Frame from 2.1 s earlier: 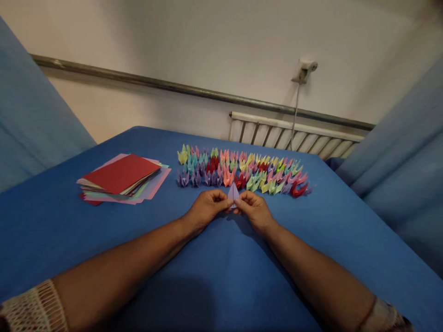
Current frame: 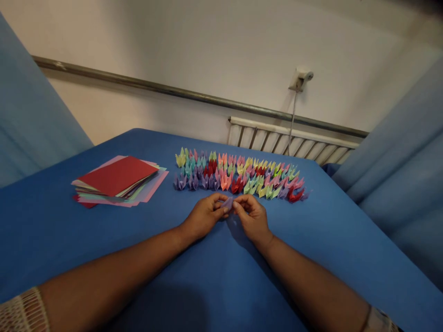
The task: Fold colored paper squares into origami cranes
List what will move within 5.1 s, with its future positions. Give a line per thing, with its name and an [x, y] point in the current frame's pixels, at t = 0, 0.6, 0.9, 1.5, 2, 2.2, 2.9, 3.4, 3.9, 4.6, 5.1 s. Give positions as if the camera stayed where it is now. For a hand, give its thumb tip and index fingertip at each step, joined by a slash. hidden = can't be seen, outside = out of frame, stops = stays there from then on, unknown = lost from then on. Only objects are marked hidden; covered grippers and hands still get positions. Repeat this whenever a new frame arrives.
lavender origami crane: [228, 204] [228, 204] [228, 204] [229, 205] [228, 204] [229, 205] [228, 211] [231, 213] [232, 217] [226, 206] [226, 206]
left hand: [233, 209]/[231, 204] [234, 210]/[232, 205] [234, 210]/[233, 204] [234, 210]/[232, 210] [232, 208]/[229, 212] [227, 209]/[229, 211] [226, 216]/[228, 219] [239, 222]/[233, 227] [239, 219]/[236, 221] [234, 208]/[234, 209] [233, 206]/[234, 208]
right hand: [234, 204]/[234, 204] [233, 208]/[234, 206] [233, 208]/[235, 205] [236, 202]/[238, 205] [238, 202]/[238, 197] [236, 205]/[233, 201] [235, 210]/[233, 212] [229, 214]/[229, 212] [244, 195]/[235, 199] [234, 203]/[234, 203] [234, 204]/[233, 203]

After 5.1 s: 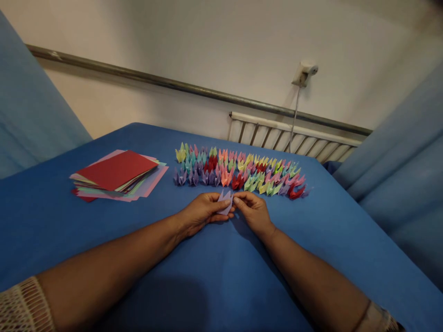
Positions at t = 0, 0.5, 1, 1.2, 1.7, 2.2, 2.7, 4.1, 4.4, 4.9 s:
right hand: [233, 200]/[233, 199] [233, 201]/[233, 199] [233, 205]/[233, 195] [236, 205]/[233, 198] [238, 204]/[234, 203] [237, 203]/[233, 203] [236, 203]/[232, 203] [237, 203]/[234, 207] [237, 205]/[234, 209] [230, 206]/[230, 211]

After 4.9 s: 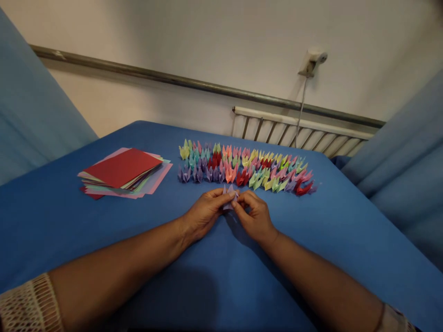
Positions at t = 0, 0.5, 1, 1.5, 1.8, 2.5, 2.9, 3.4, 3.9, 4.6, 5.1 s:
left hand: [237, 195]/[237, 196] [236, 195]/[235, 197] [236, 194]/[233, 198] [237, 195]/[237, 197] [236, 192]/[237, 193] [238, 197]/[232, 197] [232, 194]/[230, 193] [238, 203]/[237, 193] [236, 200]/[237, 193] [224, 200]/[226, 201] [230, 206]/[232, 206]
right hand: [235, 203]/[235, 208] [234, 205]/[233, 210] [233, 205]/[235, 211] [237, 201]/[237, 209] [238, 201]/[238, 209] [241, 196]/[245, 194] [241, 198]/[244, 197] [242, 197]/[240, 197] [239, 200]/[239, 200] [241, 203]/[240, 204] [237, 205]/[237, 206]

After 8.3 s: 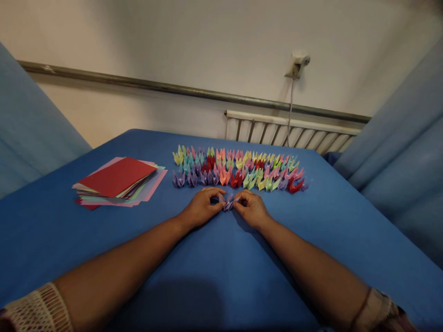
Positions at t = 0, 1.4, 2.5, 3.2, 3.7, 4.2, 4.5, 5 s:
left hand: [223, 204]/[225, 205] [218, 207]/[222, 205] [215, 206]/[216, 209] [219, 203]/[219, 204] [222, 203]/[218, 206] stops

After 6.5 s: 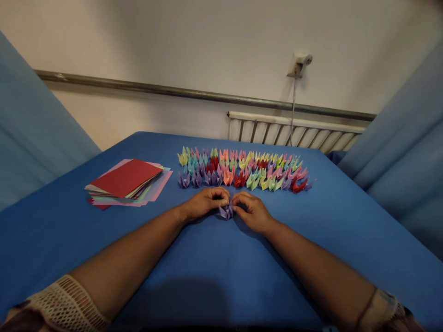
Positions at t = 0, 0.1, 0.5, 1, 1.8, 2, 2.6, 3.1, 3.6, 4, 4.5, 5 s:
lavender origami crane: [226, 211] [226, 208] [229, 201] [234, 201] [230, 199] [230, 200] [232, 203] [229, 209] stops
left hand: [232, 203]/[227, 207] [230, 197]/[228, 203] [222, 190]/[219, 194] [230, 204]/[225, 202] [225, 200]/[224, 203] [226, 201]/[225, 203] [230, 201]/[229, 201] [231, 209]/[232, 206] [228, 206]/[230, 203] [228, 207]/[226, 206] [226, 206]/[226, 208] [231, 209]/[234, 204]
right hand: [235, 207]/[232, 210] [235, 206]/[233, 208] [238, 203]/[239, 204] [248, 201]/[245, 198] [242, 204]/[239, 202] [236, 207]/[237, 204] [236, 203]/[237, 205] [235, 206]/[235, 208] [236, 207]/[236, 209] [236, 207]/[238, 207] [236, 209]/[237, 209] [235, 209]/[234, 210]

